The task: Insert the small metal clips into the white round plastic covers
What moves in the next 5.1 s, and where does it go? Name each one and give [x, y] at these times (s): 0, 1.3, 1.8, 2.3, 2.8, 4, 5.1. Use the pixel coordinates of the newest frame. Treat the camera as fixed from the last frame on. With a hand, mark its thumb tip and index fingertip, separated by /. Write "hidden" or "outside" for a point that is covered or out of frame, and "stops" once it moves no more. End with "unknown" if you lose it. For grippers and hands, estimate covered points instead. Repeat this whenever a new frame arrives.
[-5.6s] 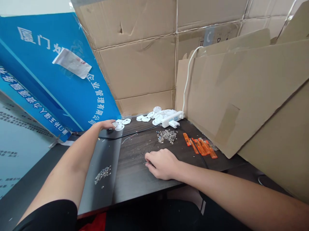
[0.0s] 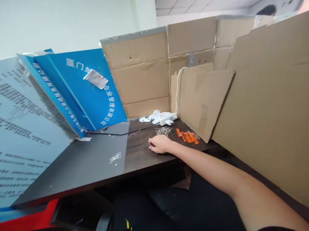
red plastic bag: hidden outside outside outside [49, 211] stops
white round plastic cover: hidden hidden hidden hidden hidden [155, 121] [148, 141]
right hand: [151, 145]/[153, 144] [160, 141]/[160, 140] [160, 141]/[161, 140] [160, 141]/[160, 140] [160, 141]/[159, 140] [157, 119]/[159, 117] [148, 143]/[150, 134]

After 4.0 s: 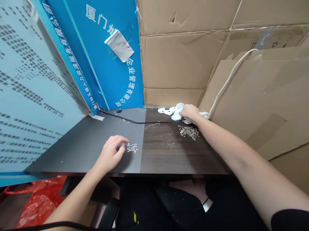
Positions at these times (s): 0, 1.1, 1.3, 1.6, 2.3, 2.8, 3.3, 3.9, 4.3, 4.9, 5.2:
white round plastic cover: [177, 116] [169, 140] [170, 139] [170, 142] [173, 145] stops
left hand: [124, 143]/[129, 142] [161, 136]/[160, 136] [168, 122]/[166, 120] [168, 127]/[166, 126] [171, 134]/[170, 134] [171, 141]/[169, 142] [169, 140]/[169, 141] [169, 141]/[170, 142] [171, 145]/[172, 144] [174, 140]/[174, 133] [173, 138]/[171, 139]
right hand: [181, 114]/[183, 111] [171, 142]/[172, 131] [169, 144]/[174, 140] [173, 153]/[167, 133] [169, 155]/[171, 132] [171, 157]/[169, 140] [170, 155]/[172, 142] [170, 155]/[172, 142] [170, 155]/[171, 142] [172, 153]/[173, 139] [172, 154]/[172, 139]

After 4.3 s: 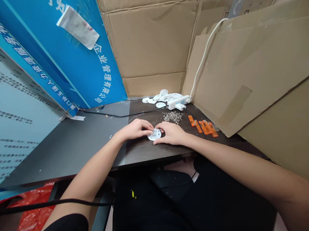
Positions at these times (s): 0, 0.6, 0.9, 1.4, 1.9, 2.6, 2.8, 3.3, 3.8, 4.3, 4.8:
white round plastic cover: [154, 135] [155, 132] [155, 133] [155, 126] [152, 123] [153, 127] [155, 127] [159, 127] [160, 126] [161, 129] [162, 128]
left hand: [153, 134]/[155, 133] [154, 128]/[155, 122] [154, 127]/[154, 128] [155, 135]/[157, 123] [153, 131]/[152, 121] [153, 133]/[152, 124] [155, 134]/[154, 125] [159, 132]/[160, 125] [160, 131]/[161, 124] [161, 135]/[164, 123] [161, 135]/[162, 124]
right hand: [154, 144]/[155, 131] [155, 142]/[156, 128] [155, 142]/[154, 128] [155, 136]/[154, 123] [170, 122]/[170, 122] [169, 126]/[167, 126] [166, 125]/[167, 127] [161, 121]/[159, 119] [163, 122]/[162, 123] [160, 123]/[163, 123] [164, 123]/[163, 124]

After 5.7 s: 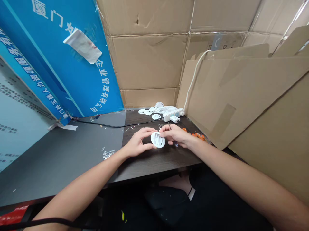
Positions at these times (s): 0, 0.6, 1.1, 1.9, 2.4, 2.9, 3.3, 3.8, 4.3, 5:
white round plastic cover: [158, 139] [156, 139] [155, 141] [155, 142] [155, 143] [155, 145] stops
left hand: [157, 147]/[160, 135] [158, 150]/[159, 134] [158, 150]/[157, 142] [157, 151]/[154, 147] [157, 151]/[153, 148] [158, 152]/[153, 149] stops
right hand: [158, 135]/[160, 134] [155, 134]/[158, 136] [160, 135]/[157, 134] [160, 140]/[149, 138] [161, 140]/[150, 139] [162, 141]/[151, 140] [163, 141]/[151, 140] [164, 140]/[151, 140] [164, 141]/[151, 140] [158, 146]/[158, 145]

